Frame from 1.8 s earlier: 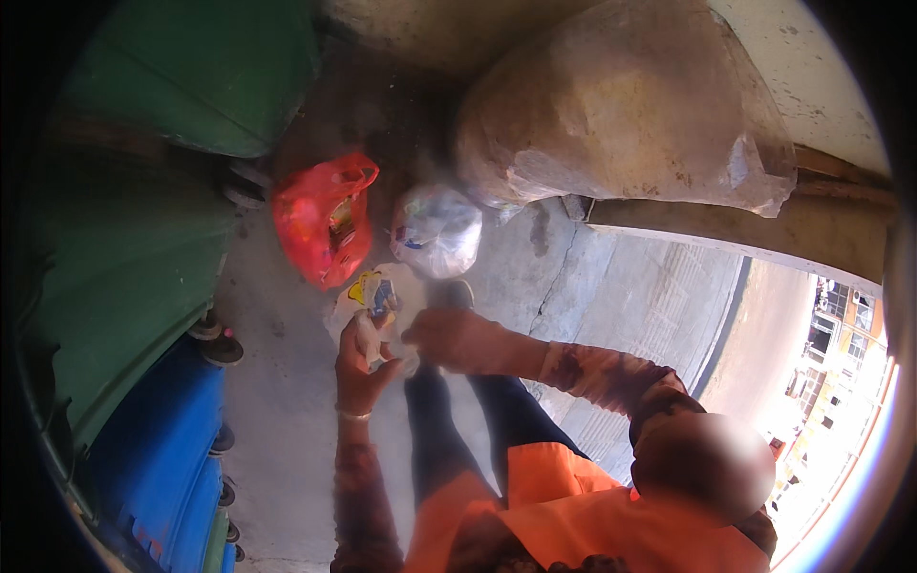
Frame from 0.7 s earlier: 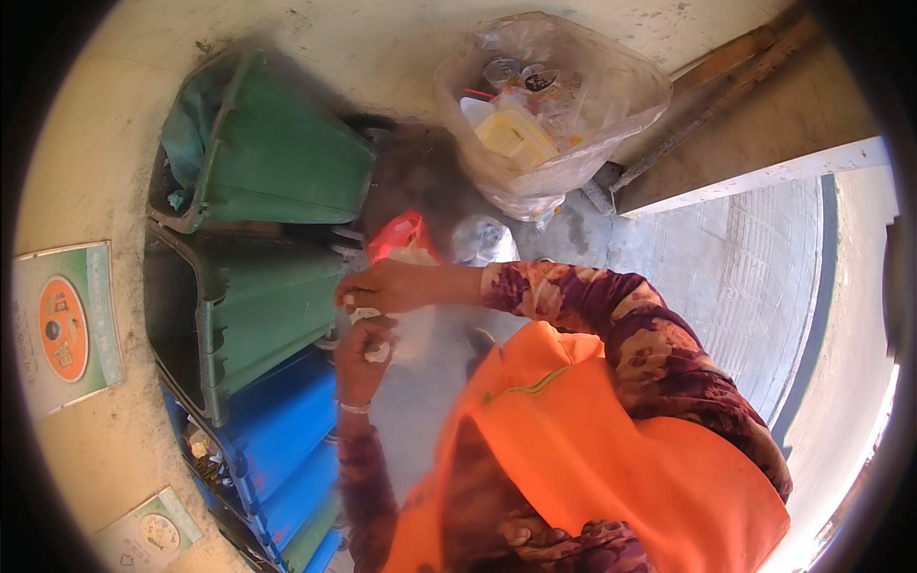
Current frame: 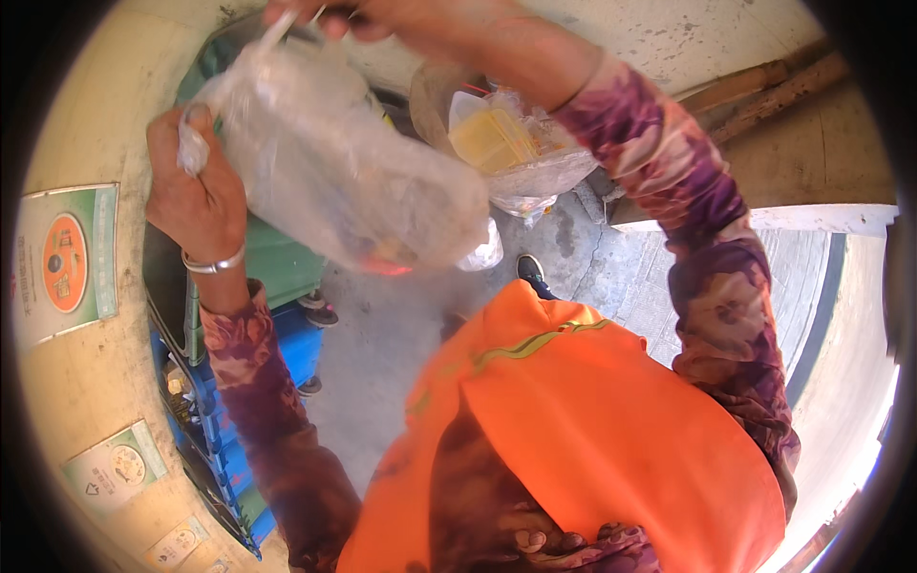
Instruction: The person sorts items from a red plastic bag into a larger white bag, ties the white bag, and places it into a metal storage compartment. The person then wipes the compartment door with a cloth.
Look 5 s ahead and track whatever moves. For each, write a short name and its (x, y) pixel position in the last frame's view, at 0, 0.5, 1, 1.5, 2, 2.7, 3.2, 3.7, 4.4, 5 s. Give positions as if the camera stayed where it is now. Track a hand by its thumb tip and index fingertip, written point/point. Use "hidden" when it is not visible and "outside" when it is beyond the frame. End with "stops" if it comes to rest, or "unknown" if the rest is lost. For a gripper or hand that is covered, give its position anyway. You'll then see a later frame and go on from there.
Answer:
small translucent white plastic bag with yellow print: (344, 169) (557, 29) (535, 82) (535, 82) (535, 82) (535, 82) (535, 82) (535, 82) (535, 82) hidden
large translucent trash sack: (509, 150) (509, 150) (544, 111) (531, 108) (534, 108) (517, 105) (502, 109) (503, 124) (495, 117) (499, 124)
left hand: (204, 111)/(195, 108) (396, 11)/(385, 8) (457, 100)/(433, 104) (423, 89)/(420, 84) (452, 92)/(457, 79) (510, 157)/(472, 104) (541, 113)/(530, 104) (549, 110)/(543, 94) (510, 96)/(506, 88) (515, 125)/(509, 115)
right hand: (287, 0)/(292, 17) outside (654, 103)/(673, 93) (655, 86)/(650, 87) (530, 126)/(513, 94) (540, 99)/(535, 95) (535, 57)/(518, 54) (549, 91)/(536, 84) (569, 105)/(557, 93) (537, 119)/(532, 113)

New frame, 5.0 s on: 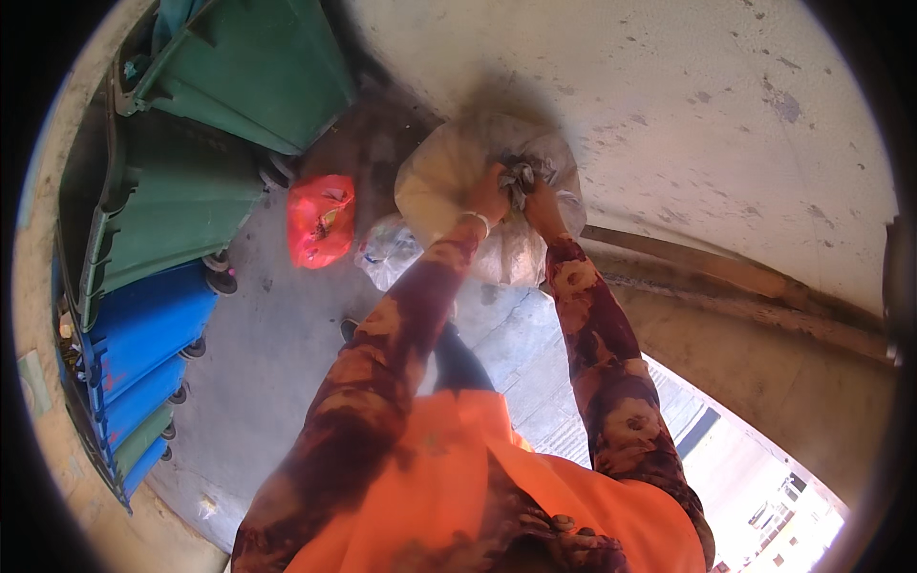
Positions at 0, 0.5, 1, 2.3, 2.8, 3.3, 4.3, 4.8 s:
large translucent trash sack: (490, 193) (497, 198) (496, 195) (500, 211) (472, 205) stops
left hand: (501, 188)/(500, 173) (510, 168)/(514, 157) (516, 149)/(521, 150) (481, 232)/(464, 177) (151, 406)/(160, 371) (218, 489)/(215, 485) (214, 527)/(212, 522) (203, 538)/(202, 534)
right hand: (526, 190)/(524, 179) (566, 183)/(568, 166) (518, 210)/(542, 153) (561, 182)/(602, 161) (201, 325)/(203, 309) (152, 427)/(149, 419) (85, 460)/(84, 454) (92, 450)/(92, 449)

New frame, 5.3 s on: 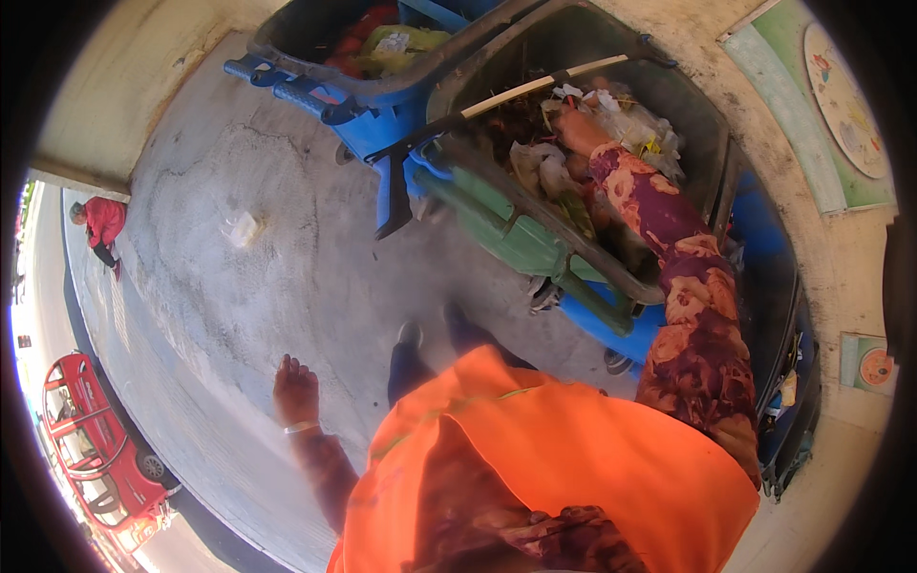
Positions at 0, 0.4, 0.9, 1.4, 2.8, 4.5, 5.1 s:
large translucent trash sack: (698, 548) (698, 548) (698, 548) (698, 548) (698, 548) (722, 510) (721, 512)
red plastic string: (569, 100) (674, 67) (755, 380) (654, 509) (707, 538) (727, 526) (741, 521)
left hand: (287, 365)/(291, 353) (357, 288)/(366, 283) (620, 435)/(625, 431) (682, 493)/(674, 497) (718, 532)/(730, 524) (726, 525)/(731, 522) (725, 526)/(729, 523)
right hand: (567, 127)/(565, 127) (737, 111)/(732, 112) (738, 437)/(736, 432) (630, 533)/(629, 530) (702, 550)/(699, 548) (722, 525)/(725, 522) (744, 533)/(743, 531)

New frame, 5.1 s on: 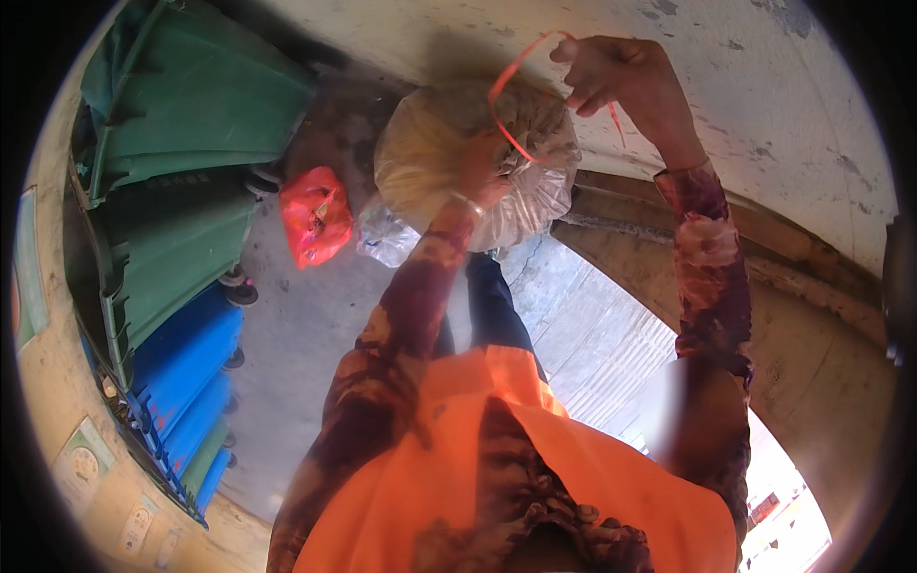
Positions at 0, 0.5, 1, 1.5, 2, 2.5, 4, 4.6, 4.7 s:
red plastic string: (499, 89) (542, 114) (484, 122) (489, 132) (439, 138) (505, 150) (498, 190) (487, 196) (489, 199)
left hand: (527, 160)/(519, 136) (522, 168)/(529, 138) (526, 141)/(514, 133) (524, 175)/(524, 146) (525, 180)/(529, 158) (491, 187)/(496, 159) (504, 158)/(494, 149) (475, 234)/(474, 224) (475, 246)/(473, 233)
right hand: (569, 67)/(561, 72) (533, 152)/(526, 143) (505, 244)/(500, 240) (436, 289)/(428, 274) (448, 155)/(452, 155) (525, 123)/(516, 129) (502, 208)/(491, 205) (475, 222)/(463, 207) (479, 234)/(466, 219)

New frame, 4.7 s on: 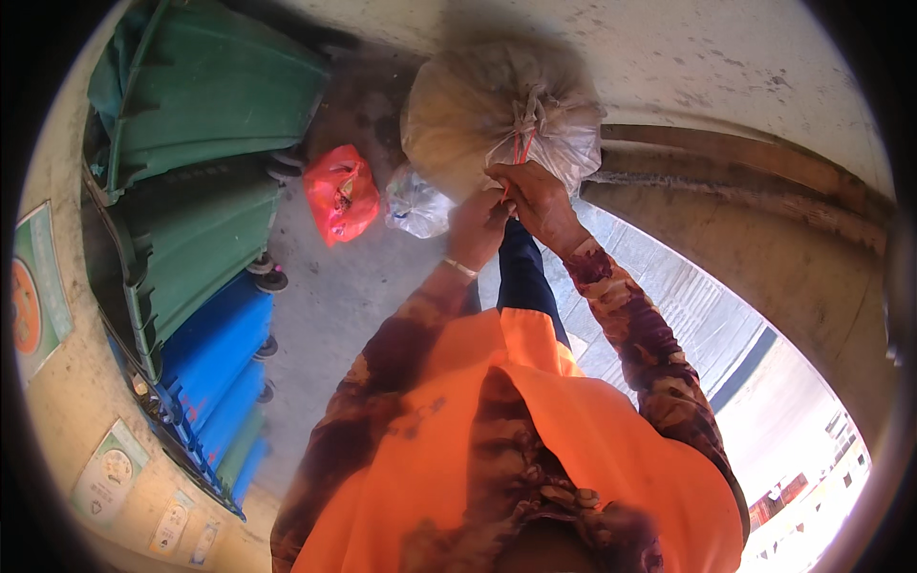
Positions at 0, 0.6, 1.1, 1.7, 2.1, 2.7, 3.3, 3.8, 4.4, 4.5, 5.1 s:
red plastic string: (519, 152) (560, 140) (565, 105) (547, 91) (548, 94) (513, 104) (532, 100) (522, 110) (532, 120) (522, 128) (505, 132)
left hand: (508, 202)/(505, 189) (549, 128)/(556, 113) (546, 124)/(543, 113) (538, 102)/(537, 107) (542, 107)/(546, 97) (495, 89)/(502, 83) (527, 107)/(519, 103) (513, 118)/(513, 114) (521, 108)/(525, 107) (520, 111)/(523, 110) (520, 112)/(541, 100)
right hand: (512, 188)/(497, 173) (583, 138)/(569, 135) (588, 85)/(572, 78) (583, 128)/(566, 121) (546, 118)/(539, 109) (512, 146)/(510, 137) (525, 149)/(526, 142) (543, 120)/(552, 113) (536, 142)/(533, 136) (528, 150)/(526, 145) (542, 106)/(528, 108)

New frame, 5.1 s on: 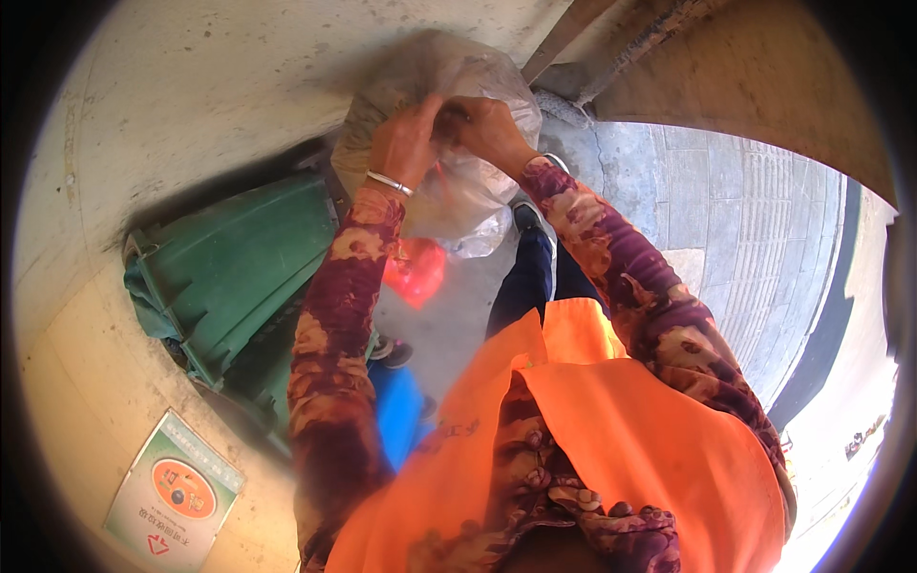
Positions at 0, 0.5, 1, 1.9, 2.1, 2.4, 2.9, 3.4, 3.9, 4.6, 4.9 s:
large translucent trash sack: (437, 143) (455, 141) (449, 150) (470, 149) (520, 194) (657, 267) (716, 274) (689, 205) (617, 133) (640, 129) (649, 188)
red plastic string: (437, 160) (425, 146) (421, 156) (402, 127) (466, 194) (611, 272) (732, 252) (619, 185) hidden hidden hidden
left hand: (436, 132)/(439, 107) (422, 126)/(420, 119) (417, 132)/(412, 124) (408, 141)/(390, 122) (467, 206)/(455, 191) (607, 280)/(602, 281) (727, 251)/(733, 242) (619, 193)/(612, 179) (537, 102)/(521, 108) (549, 119)/(547, 122) (558, 134)/(524, 154)
right hand: (445, 112)/(440, 121) (438, 129)/(426, 127) (431, 135)/(434, 134) (660, 272)/(656, 269) (685, 304)/(680, 303) (664, 318)/(657, 311) (702, 311)/(702, 284) (731, 338)/(729, 325) (808, 264)/(802, 260) (744, 1)/(739, 5) outside

